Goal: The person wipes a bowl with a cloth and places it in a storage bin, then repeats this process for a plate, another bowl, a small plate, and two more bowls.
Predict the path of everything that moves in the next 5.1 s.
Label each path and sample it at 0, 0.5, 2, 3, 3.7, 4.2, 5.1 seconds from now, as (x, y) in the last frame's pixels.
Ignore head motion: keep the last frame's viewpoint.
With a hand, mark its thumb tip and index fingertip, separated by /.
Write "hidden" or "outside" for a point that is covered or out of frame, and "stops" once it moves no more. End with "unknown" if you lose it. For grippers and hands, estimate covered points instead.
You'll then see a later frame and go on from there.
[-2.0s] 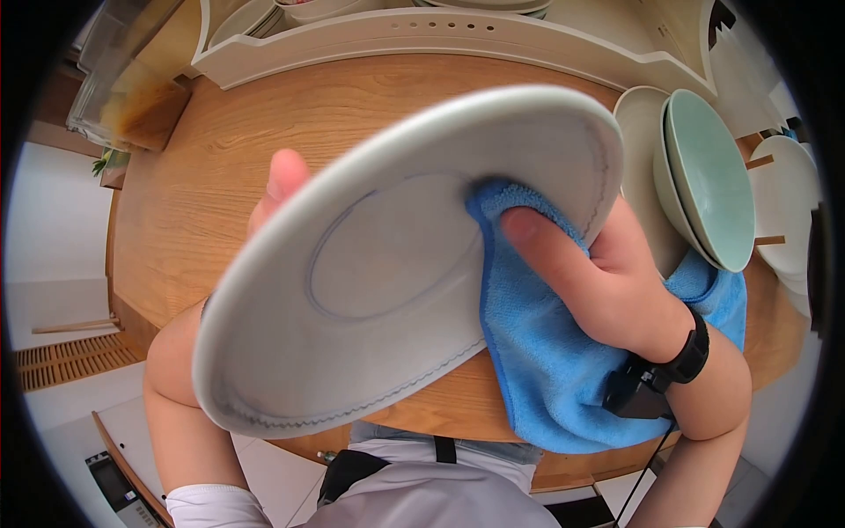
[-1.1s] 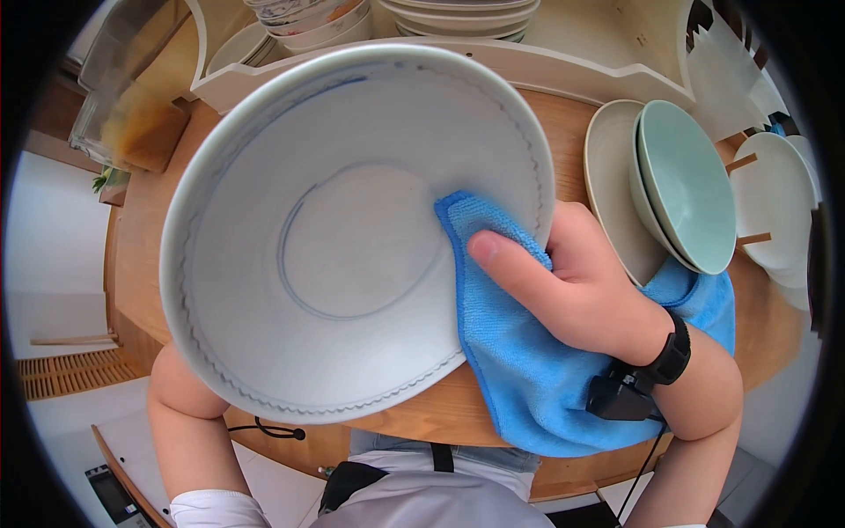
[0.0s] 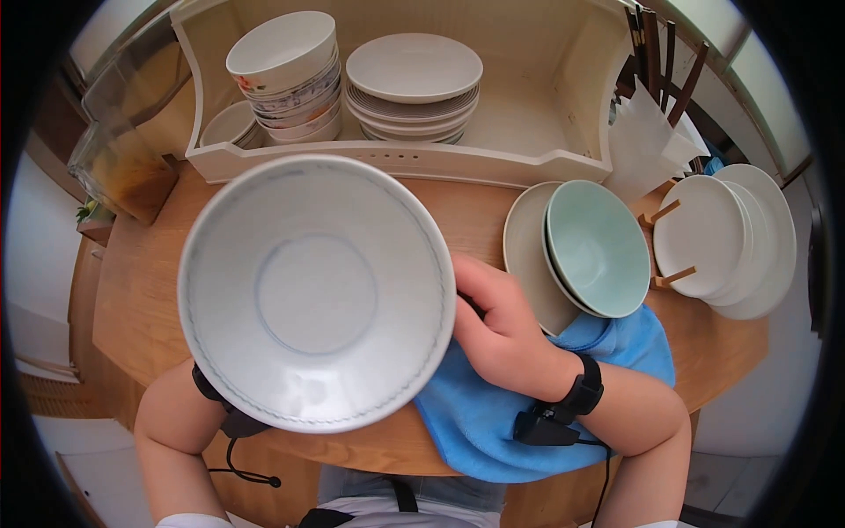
white shallow bowl with blue rings: hidden (334, 303) (423, 98) (411, 49) stops
right hand: (428, 301)/(421, 294) (444, 288)/(433, 287) (552, 98)/(516, 88) (481, 49)/(471, 58) (479, 46)/(476, 63) (714, 362)/(696, 336) (671, 235)/(677, 200)

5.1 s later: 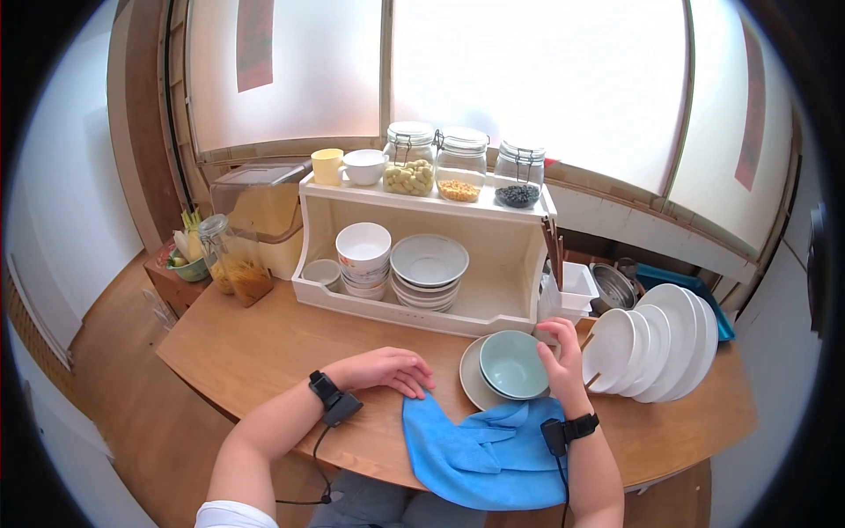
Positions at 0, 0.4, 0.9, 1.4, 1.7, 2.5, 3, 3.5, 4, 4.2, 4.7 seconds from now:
left hand: (417, 360)/(430, 374) (419, 374)/(434, 375) (406, 349)/(420, 349) (401, 338)/(399, 346) (409, 348)/(392, 359) (412, 345)/(395, 356) (371, 383)/(359, 391) (289, 487)/(286, 497) (341, 498)/(339, 494) (336, 497)/(346, 478) (347, 427)/(351, 422)
right hand: (542, 346)/(544, 328) (541, 352)/(541, 334) (535, 355)/(532, 336) (545, 342)/(534, 335) (544, 342)/(534, 336) (540, 345)/(532, 339) (542, 343)/(535, 338) (499, 406)/(492, 385) outside outside/(473, 526) (482, 444)/(485, 433)

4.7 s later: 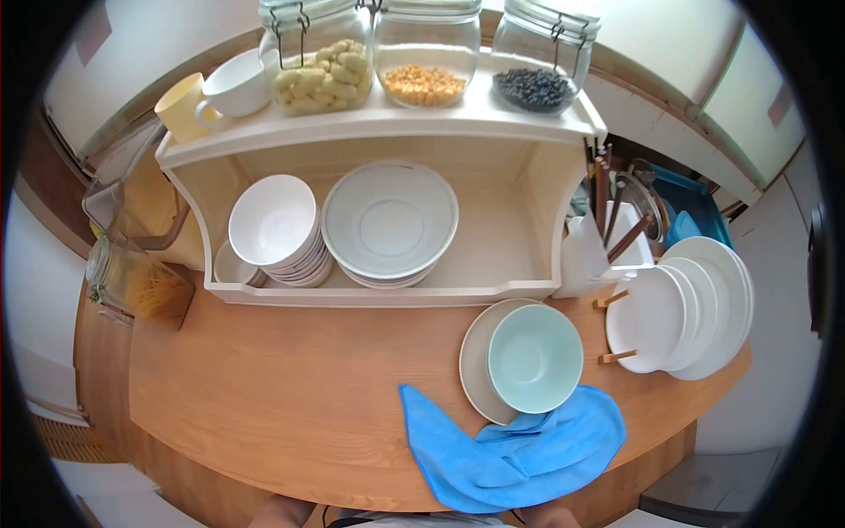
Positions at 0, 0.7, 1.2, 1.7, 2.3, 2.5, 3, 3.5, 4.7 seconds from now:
left hand: (337, 403)/(339, 391) (348, 477)/(347, 474) (443, 477)/(443, 475) (450, 411)/(454, 412) (443, 417)/(444, 417) (442, 419)/(447, 419) (451, 419)/(452, 422) (455, 411)/(456, 413) (460, 397)/(465, 393)
right hand: (488, 392)/(488, 376) (507, 486)/(506, 487) (620, 474)/(606, 478) (440, 485)/(438, 480) (447, 472)/(442, 472) (448, 472)/(444, 470) (448, 475)/(444, 471) (439, 486)/(436, 479) (449, 481)/(451, 467)

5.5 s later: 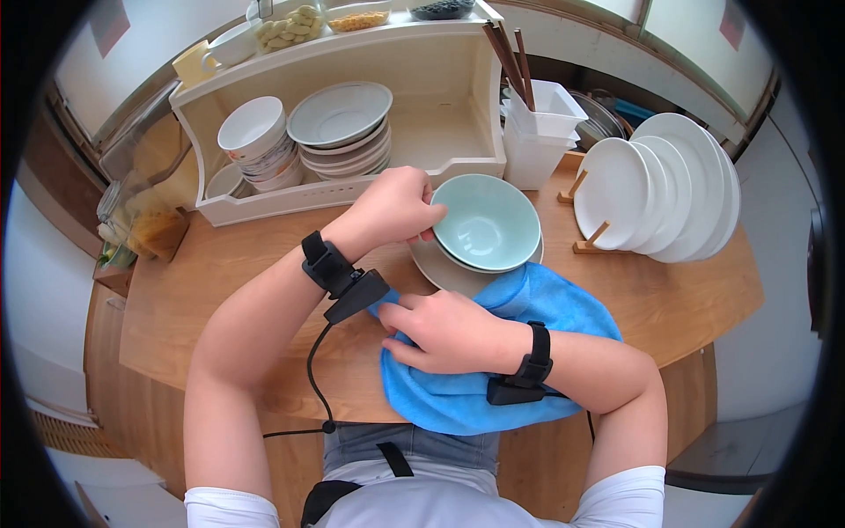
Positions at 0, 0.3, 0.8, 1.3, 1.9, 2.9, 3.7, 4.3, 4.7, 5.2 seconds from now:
blue cloth: (478, 385) (478, 385) (472, 382) (451, 358) (415, 357) (431, 367) (414, 368) stops
mint green bowl: (486, 222) (485, 220) (401, 206) (302, 263) (313, 303) (329, 332) (317, 291) (323, 303) stops
left hand: (441, 213)/(425, 212) (439, 205)/(432, 206) (342, 209)/(346, 205) (248, 268)/(277, 246) (272, 286)/(302, 265) (291, 288)/(330, 288) (262, 264)/(303, 261) (258, 260)/(323, 264) stops
right hand: (395, 344)/(398, 323) (394, 345)/(398, 322) (396, 346)/(400, 332) (385, 285)/(388, 280) (365, 288)/(367, 276) (355, 303)/(384, 302) (355, 291)/(358, 289) (366, 286)/(360, 281) (362, 288)/(359, 279) (361, 293)/(360, 282)

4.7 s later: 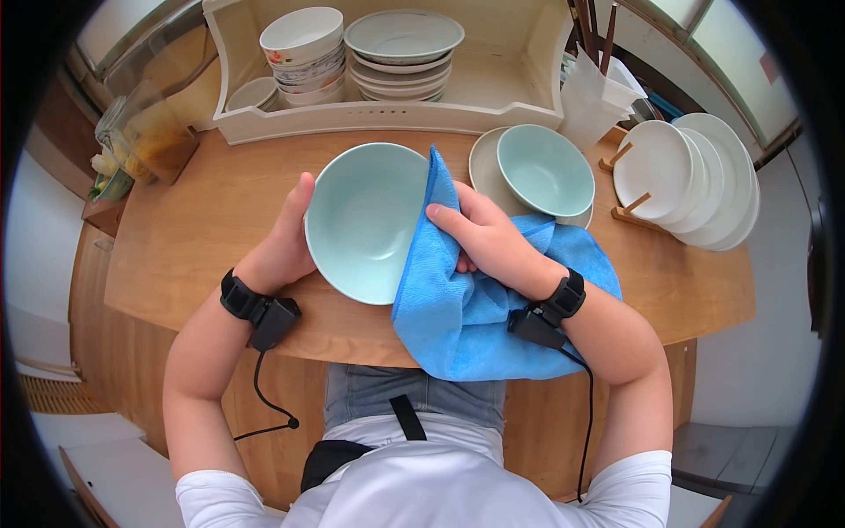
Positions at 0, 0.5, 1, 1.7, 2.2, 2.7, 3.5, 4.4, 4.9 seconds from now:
blue cloth: (475, 306) (476, 309) (472, 307) (482, 290) (481, 288) (477, 284) (479, 282) (485, 283) (481, 276)
mint green bowl: (374, 223) (372, 221) (370, 220) (390, 206) (377, 226) (378, 235) (381, 248) (385, 206) (384, 203)
left hand: (301, 166)/(378, 180) (306, 160)/(377, 174) (304, 157)/(376, 171) (323, 240)/(369, 184) (336, 172)/(391, 188) (378, 158)/(412, 207) (381, 178)/(413, 224) (361, 187)/(397, 204) (369, 205)/(393, 189)

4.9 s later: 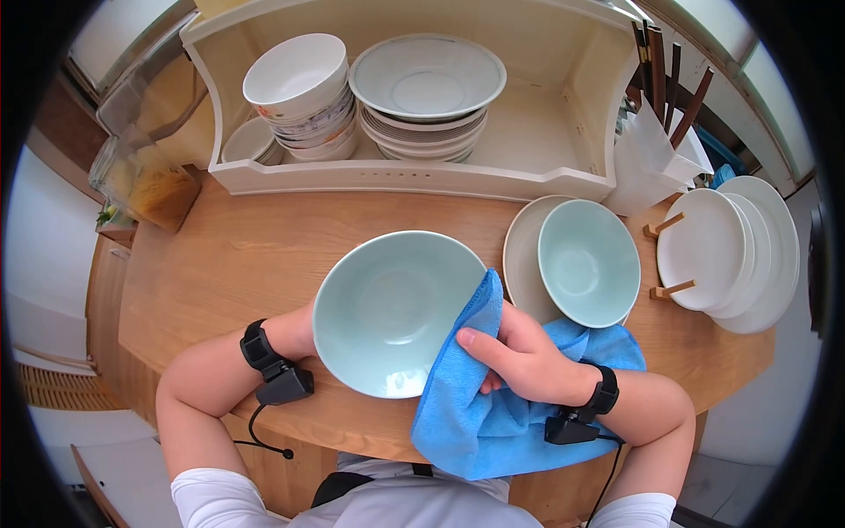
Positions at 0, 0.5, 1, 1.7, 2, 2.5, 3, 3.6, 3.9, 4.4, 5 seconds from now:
blue cloth: (499, 416) (499, 415) (503, 415) (513, 418) (494, 407) (489, 413) (486, 418) (480, 402) stops
mint green bowl: (400, 313) (400, 312) (394, 308) (392, 315) (383, 331) (395, 302) (407, 291) (388, 295) (390, 299) (388, 299) (391, 310)
left hand: (382, 321)/(412, 288) (383, 331)/(407, 292) (382, 321)/(405, 296) (358, 309)/(379, 296) (341, 261)/(396, 288) (360, 293)/(390, 282) (363, 247)/(410, 250) (375, 277)/(402, 260) (371, 278)/(397, 259) (376, 291)/(393, 261) (376, 305)/(391, 266)
right hand: (463, 336)/(447, 318) (462, 338)/(447, 323) (457, 341)/(442, 322) (461, 348)/(450, 324) (451, 345)/(441, 309) (452, 344)/(446, 331) (456, 314)/(452, 309) (449, 310)/(437, 303) (447, 311)/(436, 299) (446, 313)/(435, 291) (446, 308)/(437, 289)

